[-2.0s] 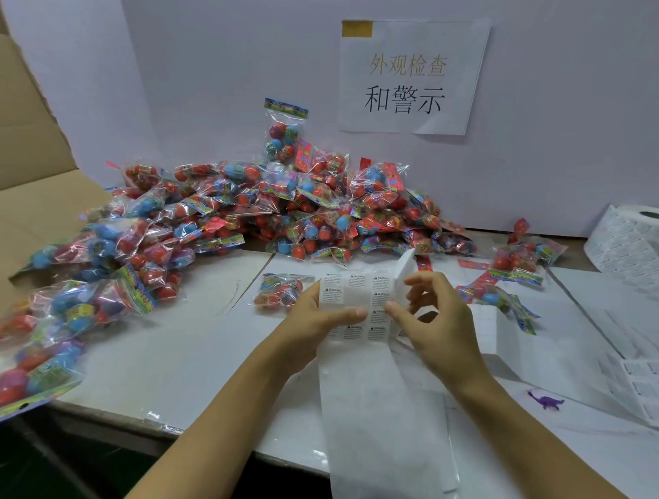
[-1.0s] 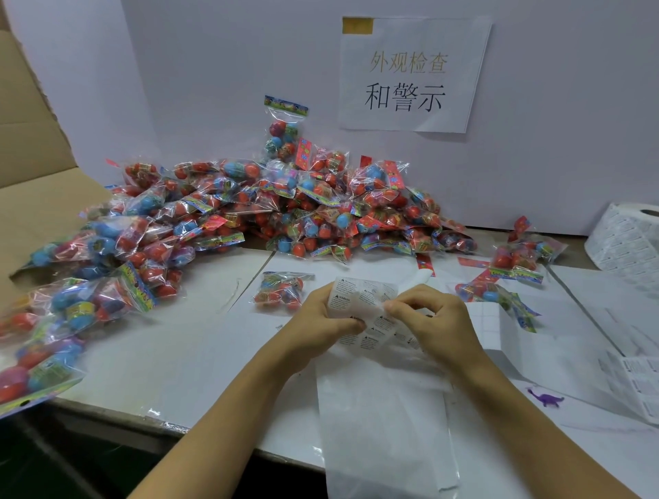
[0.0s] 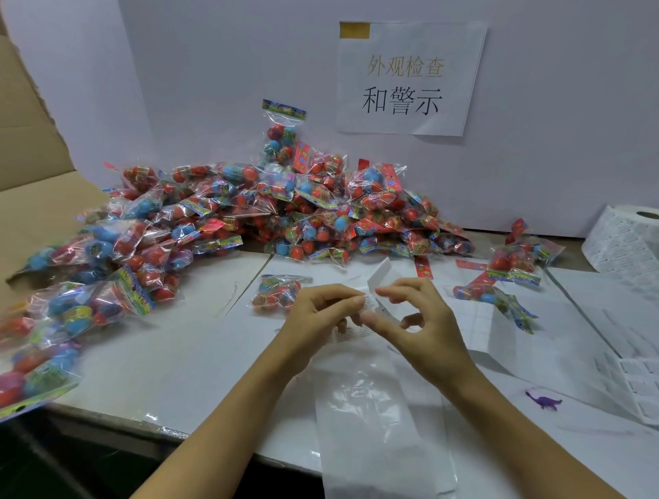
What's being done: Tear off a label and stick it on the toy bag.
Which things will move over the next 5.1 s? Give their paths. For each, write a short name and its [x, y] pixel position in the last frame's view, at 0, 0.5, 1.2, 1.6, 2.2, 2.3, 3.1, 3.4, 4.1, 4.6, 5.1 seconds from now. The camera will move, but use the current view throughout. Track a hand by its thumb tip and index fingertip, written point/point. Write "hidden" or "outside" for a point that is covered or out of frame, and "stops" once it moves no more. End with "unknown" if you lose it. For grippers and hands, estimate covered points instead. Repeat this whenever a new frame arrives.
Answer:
clear bag of toy eggs: [278, 294] [278, 294] [276, 283] [376, 262] [368, 298] [369, 303] [352, 279] [350, 277] [354, 282] stops
small white label: [370, 299] [363, 296] [406, 255] [438, 243] [433, 258] [434, 259] [414, 274] [384, 295] [373, 303] [373, 307] [374, 310]
left hand: [362, 300]/[371, 306] [367, 307]/[376, 315] [286, 287]/[289, 279] [371, 306]/[376, 274] [363, 282]/[371, 296] [372, 294]/[368, 301] [363, 295]/[368, 281] [359, 291]/[360, 277] [375, 305]/[367, 277] [377, 307]/[366, 276] [374, 300]/[365, 275]
right hand: [366, 313]/[374, 290] [370, 312]/[369, 304] [399, 284]/[414, 252] [392, 282]/[438, 240] [379, 297]/[433, 248] [385, 294]/[434, 252] [420, 275]/[424, 265] [389, 297]/[389, 286] [378, 303]/[409, 262] [375, 301]/[406, 267] [386, 293]/[397, 280]

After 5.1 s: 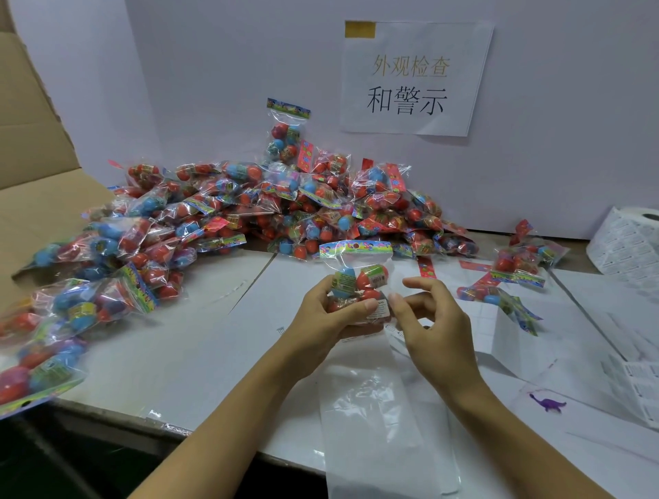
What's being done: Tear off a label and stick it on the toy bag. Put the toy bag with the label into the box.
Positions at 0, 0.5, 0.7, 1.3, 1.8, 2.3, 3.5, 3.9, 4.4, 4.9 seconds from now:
clear bag of toy eggs: [491, 296] [491, 296] [491, 296] [491, 296] [491, 296] [491, 296] [491, 296] [491, 296] [491, 296] [513, 289]
left hand: [378, 300]/[369, 275] [370, 294]/[366, 274] [365, 290]/[364, 273] [378, 314]/[368, 278] [378, 313]/[367, 276] [366, 287]/[364, 275] unknown
right hand: [390, 293]/[401, 280] [383, 299]/[401, 276] [379, 301]/[401, 277] [384, 298]/[401, 276] [379, 303]/[397, 280] [384, 309]/[392, 282] unknown

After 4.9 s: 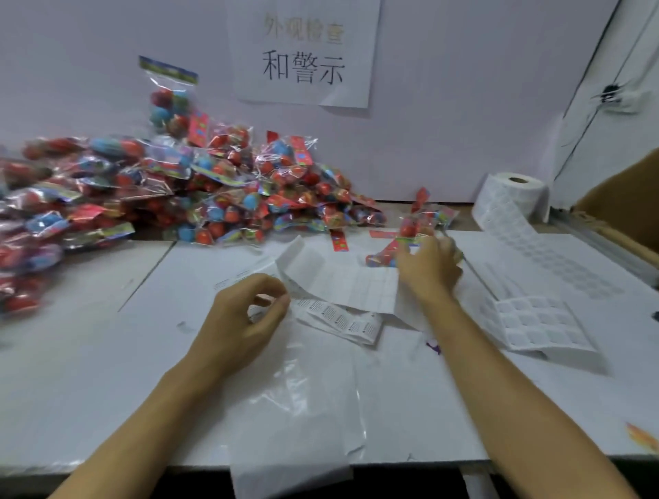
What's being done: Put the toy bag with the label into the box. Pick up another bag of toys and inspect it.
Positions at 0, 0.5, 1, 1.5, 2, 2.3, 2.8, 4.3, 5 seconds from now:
clear bag of toy eggs: [412, 252] [416, 217] [290, 287] [283, 298] [289, 302] [291, 289] [275, 274] [283, 248] [291, 240]
left hand: [282, 298]/[286, 298] [273, 293]/[276, 294] [271, 269]/[281, 276] [273, 275]/[282, 281] [276, 274]/[284, 286] [279, 266]/[291, 284] [265, 260]/[279, 264] [261, 265]/[260, 265] [271, 280]/[268, 268]
right hand: [404, 248]/[417, 251] [428, 219]/[429, 215] [294, 273]/[306, 237] [284, 269]/[283, 290] [292, 276]/[285, 286] [300, 264]/[291, 274] [291, 269]/[289, 265] [298, 273]/[300, 259] [309, 263]/[301, 254]

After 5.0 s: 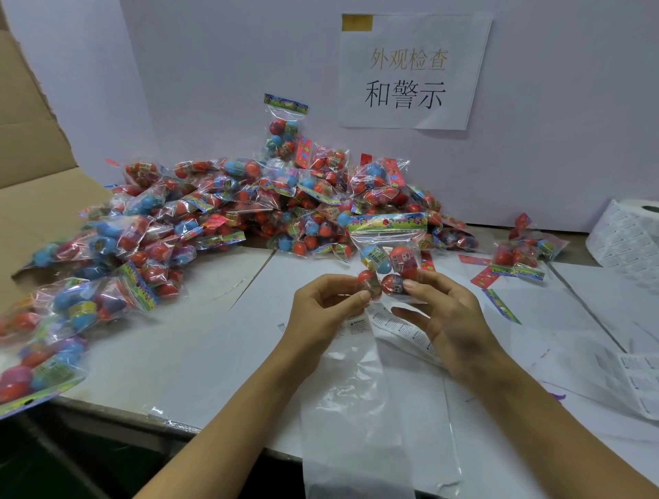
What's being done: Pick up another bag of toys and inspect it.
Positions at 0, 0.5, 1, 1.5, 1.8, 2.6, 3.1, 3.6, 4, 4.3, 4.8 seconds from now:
clear bag of toy eggs: [388, 259] [388, 260] [381, 261] [389, 265] [384, 271] [383, 262] [384, 267] [405, 253] [393, 270] [389, 274] [383, 284]
left hand: [366, 295]/[363, 283] [366, 293]/[355, 287] [382, 299]/[383, 297] [382, 304]/[381, 309] [384, 295]/[385, 297] [360, 270]/[387, 281] [364, 274]/[379, 286] [343, 276]/[345, 284] [356, 278]/[367, 294] [353, 277]/[363, 290] [346, 268]/[371, 285]
right hand: [404, 283]/[397, 273] [403, 282]/[396, 274] [401, 275]/[386, 275] [389, 290]/[399, 317] [388, 292]/[395, 317] [406, 280]/[402, 315] [400, 277]/[398, 304] [425, 271]/[412, 291] [415, 280]/[409, 303] [409, 286]/[406, 303] [410, 302]/[408, 316]

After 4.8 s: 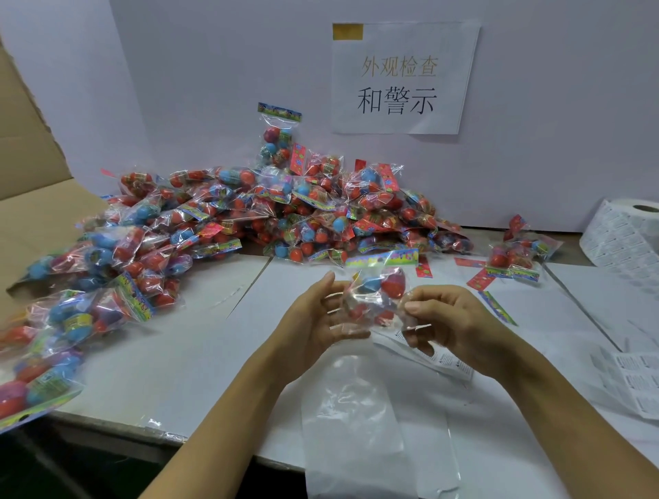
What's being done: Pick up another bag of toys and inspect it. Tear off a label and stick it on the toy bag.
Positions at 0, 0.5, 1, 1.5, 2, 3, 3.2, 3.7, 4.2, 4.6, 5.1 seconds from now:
white label backing strip: [344, 368] [344, 368] [344, 368] [344, 368] [350, 363] [372, 364] [383, 370] [378, 371] [347, 369] stops
clear bag of toy eggs: [378, 290] [366, 312] [372, 329] [384, 305] [287, 275] [275, 298] [275, 298] [275, 298] [272, 293] [245, 266] [365, 291]
small white label: hidden hidden hidden hidden hidden hidden hidden [369, 324] [418, 269] [403, 277] [394, 284]
left hand: [341, 274]/[367, 291] [357, 297]/[364, 294] [366, 310]/[374, 300] [378, 306]/[363, 284] [281, 280]/[237, 265] [365, 319]/[373, 310] [371, 331]/[366, 341] [369, 333]/[372, 341] [288, 296]/[261, 285] [261, 277]/[245, 243] [386, 315]/[391, 309]
right hand: [406, 307]/[404, 322] [390, 303]/[392, 334] [378, 311]/[368, 307] [401, 278]/[382, 298] [372, 350]/[364, 313] [377, 314]/[380, 297] [369, 319]/[374, 303] [377, 314]/[377, 321] [423, 269]/[417, 249] [408, 276]/[401, 274] [402, 288]/[411, 268]

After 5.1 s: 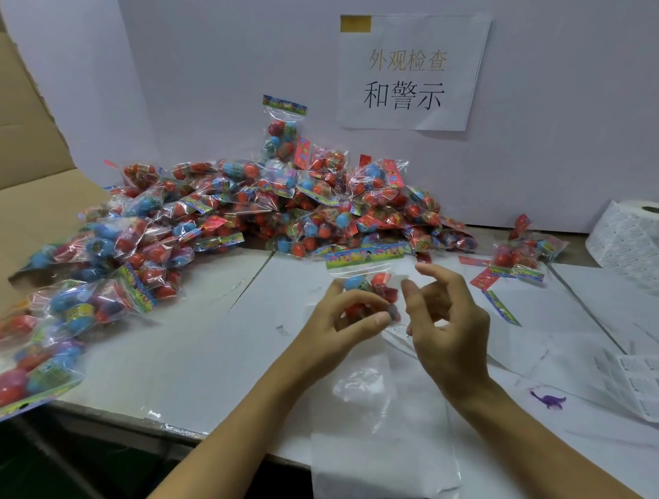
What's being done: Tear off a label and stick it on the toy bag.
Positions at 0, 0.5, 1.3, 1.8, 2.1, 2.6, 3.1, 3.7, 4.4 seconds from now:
clear bag of toy eggs: [369, 287] [367, 286] [360, 283] [358, 282] [358, 282] [357, 281] [358, 282] [359, 282] [362, 288]
small white label: [397, 281] [370, 303] [393, 287] [380, 299] [379, 302] [376, 302] [378, 303] [373, 300] [378, 305]
left hand: [389, 312]/[393, 306] [380, 309]/[393, 303] [361, 305]/[363, 269] [375, 302]/[363, 276] [377, 306]/[362, 277] [371, 307]/[358, 279] [371, 294]/[360, 277] [377, 305]/[360, 276] [380, 311]/[364, 281]
right hand: [406, 285]/[416, 265] [379, 305]/[373, 284] [392, 291]/[403, 267] [383, 299]/[408, 269] [381, 302]/[404, 270] [404, 279]/[403, 291] [388, 295]/[385, 305] [383, 293]/[378, 311] [387, 292]/[385, 317]

